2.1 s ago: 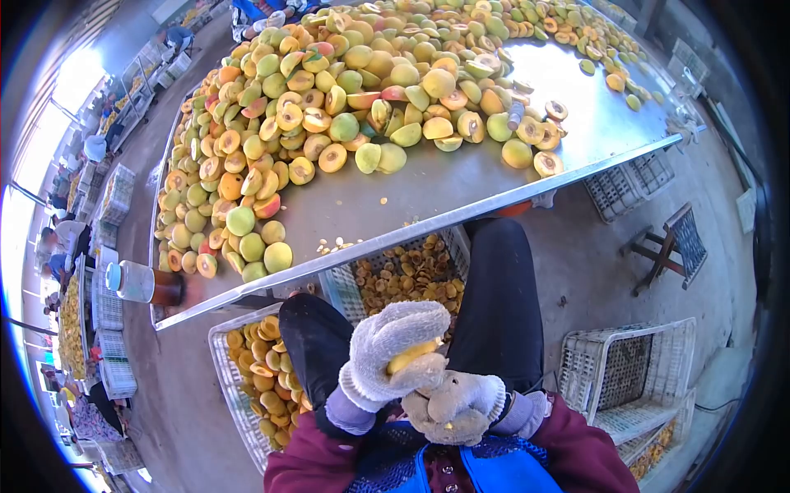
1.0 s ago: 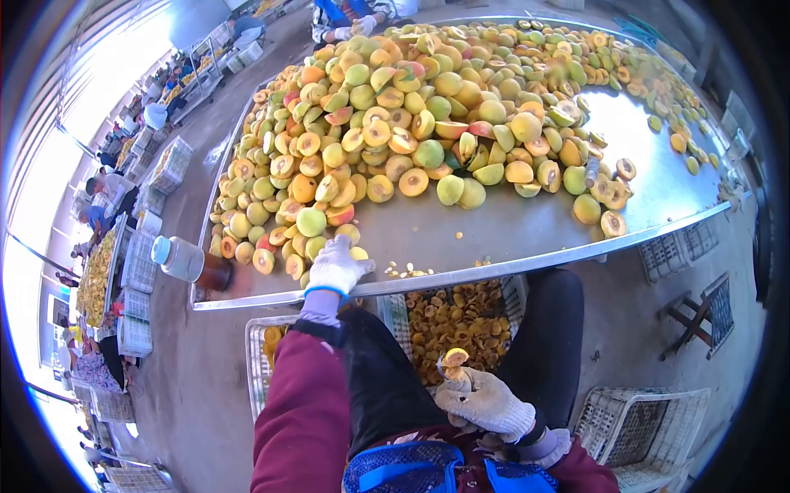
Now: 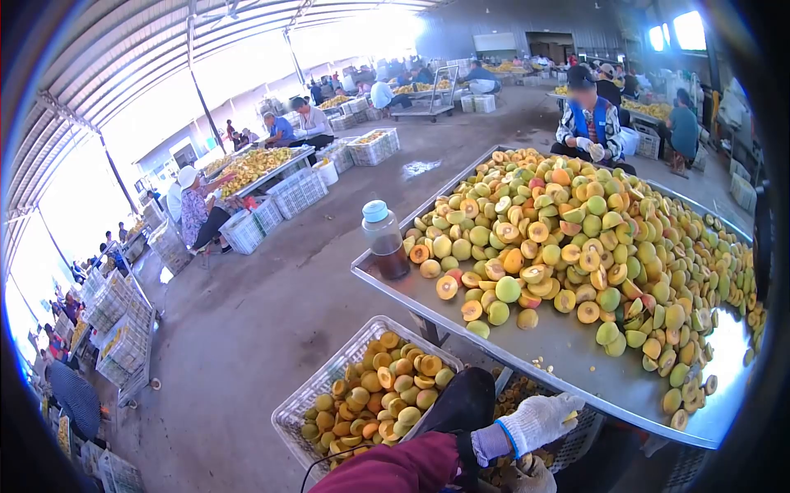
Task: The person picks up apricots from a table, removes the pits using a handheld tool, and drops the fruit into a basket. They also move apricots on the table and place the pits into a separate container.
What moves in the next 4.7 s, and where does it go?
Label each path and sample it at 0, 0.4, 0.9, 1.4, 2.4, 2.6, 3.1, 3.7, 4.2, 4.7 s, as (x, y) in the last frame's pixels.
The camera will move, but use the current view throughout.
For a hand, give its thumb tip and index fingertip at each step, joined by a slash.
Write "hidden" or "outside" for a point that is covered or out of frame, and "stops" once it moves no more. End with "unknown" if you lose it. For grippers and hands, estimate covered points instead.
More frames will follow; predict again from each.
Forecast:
pitting tool with metal loop: (534, 461) (531, 465) (545, 460) (547, 465) (549, 475) (549, 477) (542, 451) (529, 450) (542, 455) (541, 457)
yellow-green apricot half: (569, 417) (566, 391) (563, 436) (579, 445) (586, 457) (582, 439) hidden hidden hidden hidden
yellow-green apricot half: (497, 313) (497, 313) (497, 313) (497, 313) (497, 313) (497, 313) (497, 313) (554, 408) (547, 420) (556, 439)
left hand: (571, 421)/(577, 400) (574, 400)/(575, 386) (563, 405)/(572, 418) (588, 426)/(584, 434) (589, 461)/(588, 456) (586, 412)/(591, 431) (497, 344)/(498, 326) (561, 388)/(565, 386) (560, 425)/(562, 408) (559, 421)/(566, 420)
right hand: (512, 466)/(516, 468) (514, 467)/(530, 470) (529, 464)/(535, 464) (529, 474)/(525, 483) outside outside (529, 462)/(523, 464) (517, 460)/(524, 461) (530, 460)/(539, 460) (528, 460)/(533, 463)

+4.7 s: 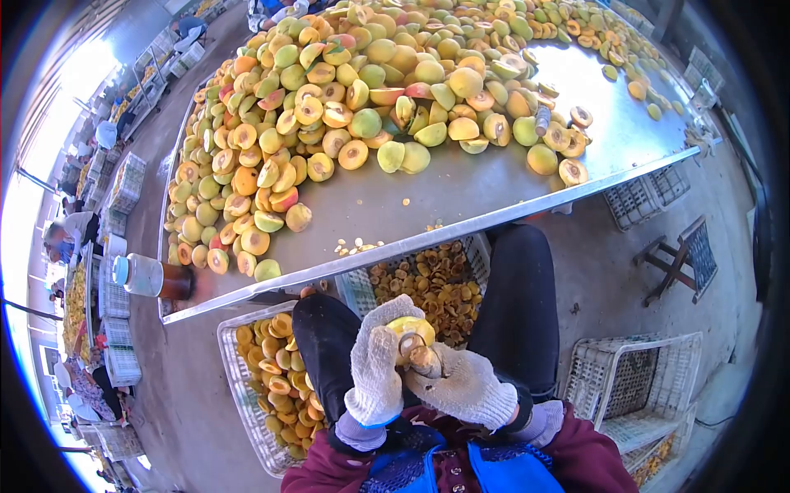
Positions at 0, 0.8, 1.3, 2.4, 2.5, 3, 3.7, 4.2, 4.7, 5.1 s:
pitting tool with metal loop: (421, 356) (430, 381) (437, 400) (407, 349) (408, 350) (421, 350) (413, 361) (393, 380) (402, 357) (364, 391)
yellow-green apricot half: (411, 334) (431, 359) (445, 377) hidden hidden hidden hidden hidden hidden hidden
orange-yellow apricot half: (298, 217) (298, 217) (298, 217) (316, 226) (313, 228) (372, 313) (390, 326) (372, 369) (363, 372) (324, 377)
left hand: (379, 330)/(404, 304) (471, 362)/(472, 342) (428, 352)/(463, 338) (325, 229)/(313, 211) (309, 223)/(309, 210) (371, 304)/(384, 285) (357, 327)/(383, 298) (338, 356)/(382, 336) (361, 386)/(369, 351) (297, 384)/(323, 348)
right hand: (405, 377)/(421, 365) (451, 405)/(442, 408) (457, 412)/(449, 421) (401, 377)/(407, 380) (400, 376)/(405, 377) (405, 373)/(418, 362) (400, 384)/(421, 364) (381, 403)/(396, 377) (374, 384)/(377, 368) (348, 415)/(362, 395)

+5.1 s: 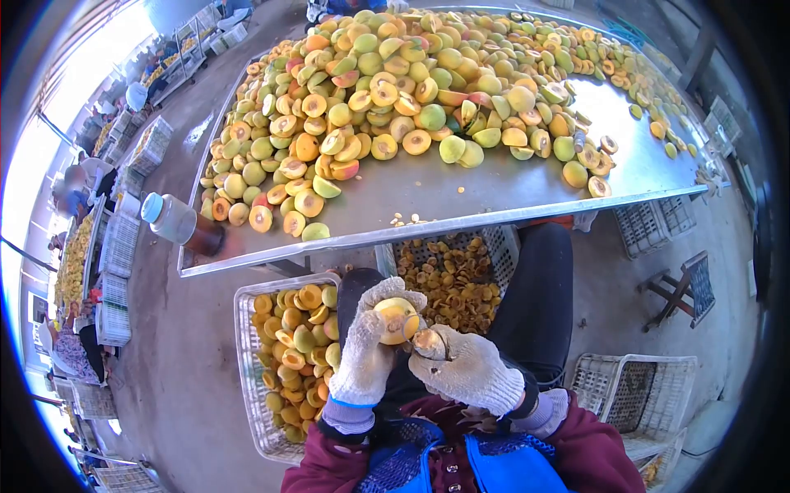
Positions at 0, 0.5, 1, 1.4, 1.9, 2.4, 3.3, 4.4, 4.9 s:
pitting tool with metal loop: (427, 341) (435, 359) (470, 354) (506, 344) (499, 327) (508, 322) (532, 316) (526, 315) (521, 320)
orange-yellow apricot half: (395, 320) (420, 351) (487, 331) (499, 310) (511, 289) hidden hidden hidden hidden
left hand: (377, 319)/(397, 291) (393, 343)/(412, 307) (455, 333)/(461, 301) (505, 307)/(505, 289) (507, 285)/(507, 271) (517, 282)/(515, 279) (535, 282)/(534, 270) (537, 289)/(534, 279) (538, 286)/(529, 286)
right hand: (410, 364)/(420, 349) (420, 383)/(428, 376) (456, 387)/(459, 395) (495, 379)/(488, 383) (481, 347)/(480, 352) (496, 349)/(498, 362) (523, 341)/(515, 360) (530, 338)/(518, 356) (519, 344)/(509, 360)

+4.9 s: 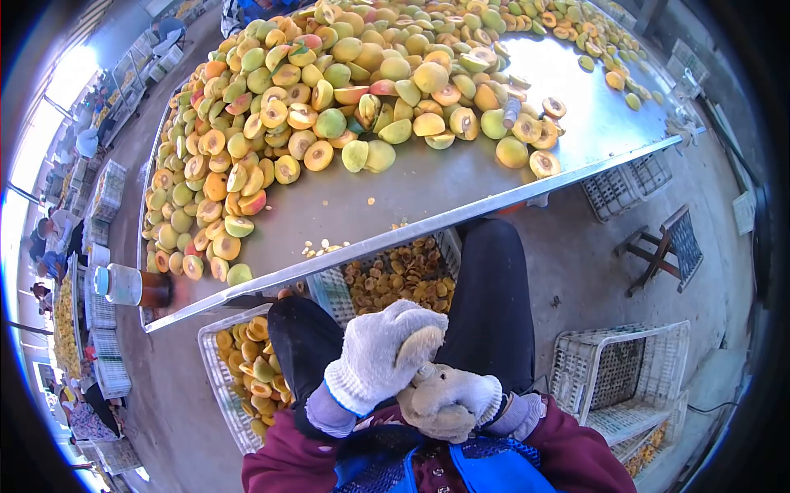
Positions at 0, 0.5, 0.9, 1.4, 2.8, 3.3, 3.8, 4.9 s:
pitting tool with metal loop: (423, 371) (418, 369) (414, 367) (417, 362) (340, 380) (362, 375) (386, 368) hidden
orange-yellow apricot half: hidden hidden (413, 343) (306, 350) hidden hidden hidden hidden
left hand: (436, 335)/(434, 327) (443, 354)/(442, 334) (391, 313)/(433, 327) (268, 321)/(307, 320) (260, 398)/(256, 388) (367, 390)/(360, 376) (372, 291)/(366, 256) (587, 165)/(596, 156)
right hand: (416, 403)/(413, 413) (429, 409)/(419, 420) (415, 408)/(413, 418) (409, 413)/(407, 405) (339, 403)/(348, 407) (355, 417)/(367, 412) (390, 375)/(402, 365) (402, 336)/(407, 339)

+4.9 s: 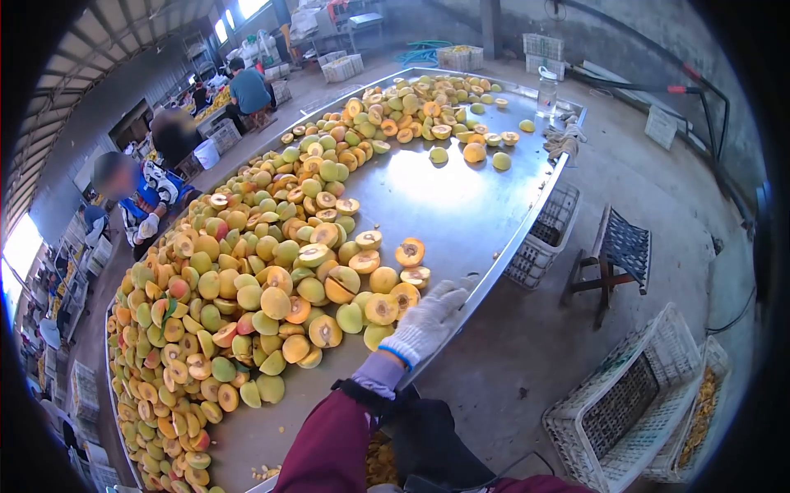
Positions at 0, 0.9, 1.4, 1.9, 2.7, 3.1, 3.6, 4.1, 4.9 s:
wooden-handled pitting tool: (455, 300) (455, 300) (455, 300) (455, 300) (455, 300) (455, 300) (455, 300) (455, 300) (414, 313)
orange apricot half with pit: (410, 251) (410, 251) (393, 291) (375, 333) hidden hidden hidden hidden hidden
left hand: (456, 313)/(464, 296) (306, 441)/(302, 423) unknown

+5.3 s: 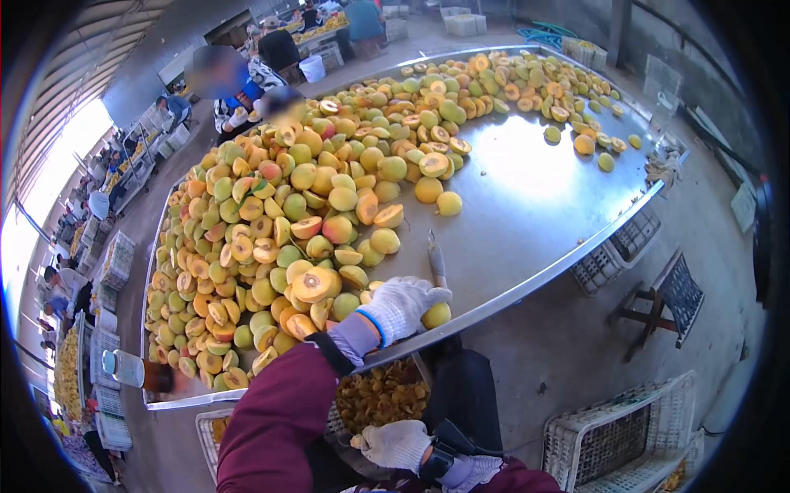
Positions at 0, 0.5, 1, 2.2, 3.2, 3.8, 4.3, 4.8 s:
pitting tool with metal loop: (359, 442) (353, 433) (337, 443) outside (314, 471) (318, 458) (317, 463) (320, 465)
yellow apricot half: (436, 314) (415, 319) (267, 417) outside hidden hidden hidden hidden
yellow apricot half: hidden hidden hidden hidden hidden (258, 408) (288, 443) (297, 457)
left hand: (422, 326)/(443, 298) (417, 327)/(428, 299) (269, 410)/(275, 385) (223, 489)/(242, 471) (248, 410)/(236, 391) (250, 419)/(253, 398) (290, 461)/(274, 416) (265, 440)/(302, 427)
right hand: (359, 444)/(375, 441) (349, 436)/(367, 429) (318, 462)/(323, 449) outside (307, 486)/(322, 489) (308, 474)/(329, 471) (300, 481)/(318, 467) (305, 483)/(323, 469)

